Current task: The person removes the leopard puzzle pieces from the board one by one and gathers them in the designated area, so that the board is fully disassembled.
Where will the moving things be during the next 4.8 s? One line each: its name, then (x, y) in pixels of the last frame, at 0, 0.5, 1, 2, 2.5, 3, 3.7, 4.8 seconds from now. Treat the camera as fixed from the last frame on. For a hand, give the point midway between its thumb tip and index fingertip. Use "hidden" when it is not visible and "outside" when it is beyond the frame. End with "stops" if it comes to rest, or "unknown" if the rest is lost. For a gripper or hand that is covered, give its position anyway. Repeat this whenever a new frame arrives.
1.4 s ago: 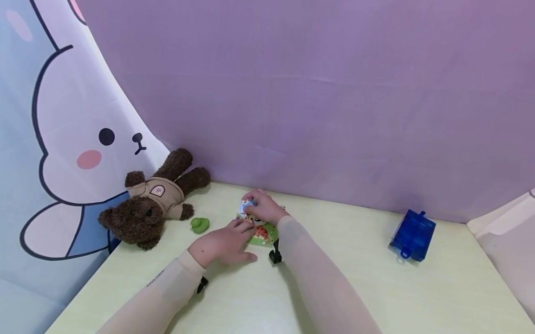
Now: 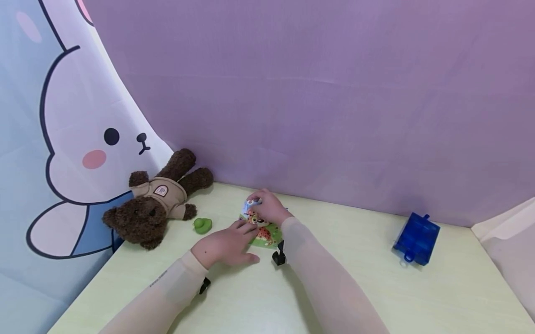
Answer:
puzzle piece with blue sky and leopard ear: (252, 205) (261, 201) (282, 200) (307, 218) (307, 221) (305, 218) (309, 215) (309, 215)
right hand: (246, 205) (260, 195) (281, 194) (304, 214) (301, 218) (298, 218) (289, 198) (261, 203)

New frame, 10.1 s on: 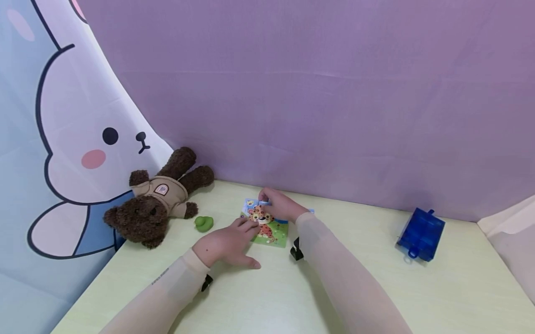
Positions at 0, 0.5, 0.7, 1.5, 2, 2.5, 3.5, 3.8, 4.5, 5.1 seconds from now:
puzzle piece with orange spotted leopard head: (264, 209) (266, 207) (266, 207) (296, 202) (326, 208) (331, 218) (329, 219) (329, 220) (335, 220) (335, 220)
right hand: (258, 206) (259, 204) (261, 202) (292, 197) (321, 204) (325, 214) (322, 213) (321, 215) (320, 206) (291, 198)

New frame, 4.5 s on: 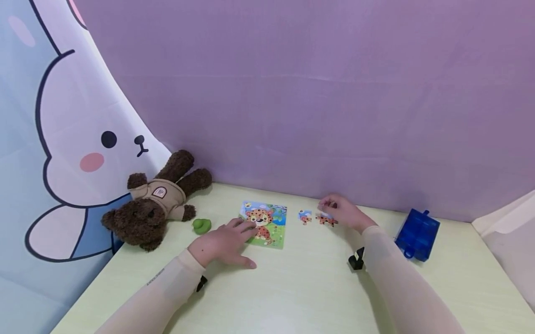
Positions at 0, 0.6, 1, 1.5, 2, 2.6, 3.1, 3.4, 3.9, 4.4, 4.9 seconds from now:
right hand: (317, 208) (288, 200) (275, 208) (271, 214) (270, 214) (269, 214) (269, 213) (269, 213) (270, 213) (270, 212) (272, 208)

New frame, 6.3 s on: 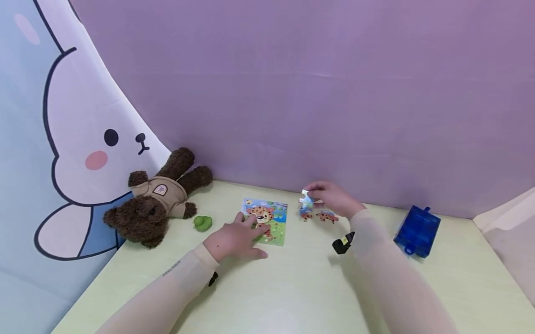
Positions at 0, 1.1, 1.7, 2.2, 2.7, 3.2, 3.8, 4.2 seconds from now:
blue and green puzzle piece: (306, 200) (350, 218) stops
left hand: (268, 241) (268, 240) (268, 240) (268, 240) (266, 240) (263, 242) (258, 242) (257, 244)
right hand: (305, 193) (346, 214) (345, 214) (344, 206) (327, 197) (290, 195) (259, 200) (252, 204)

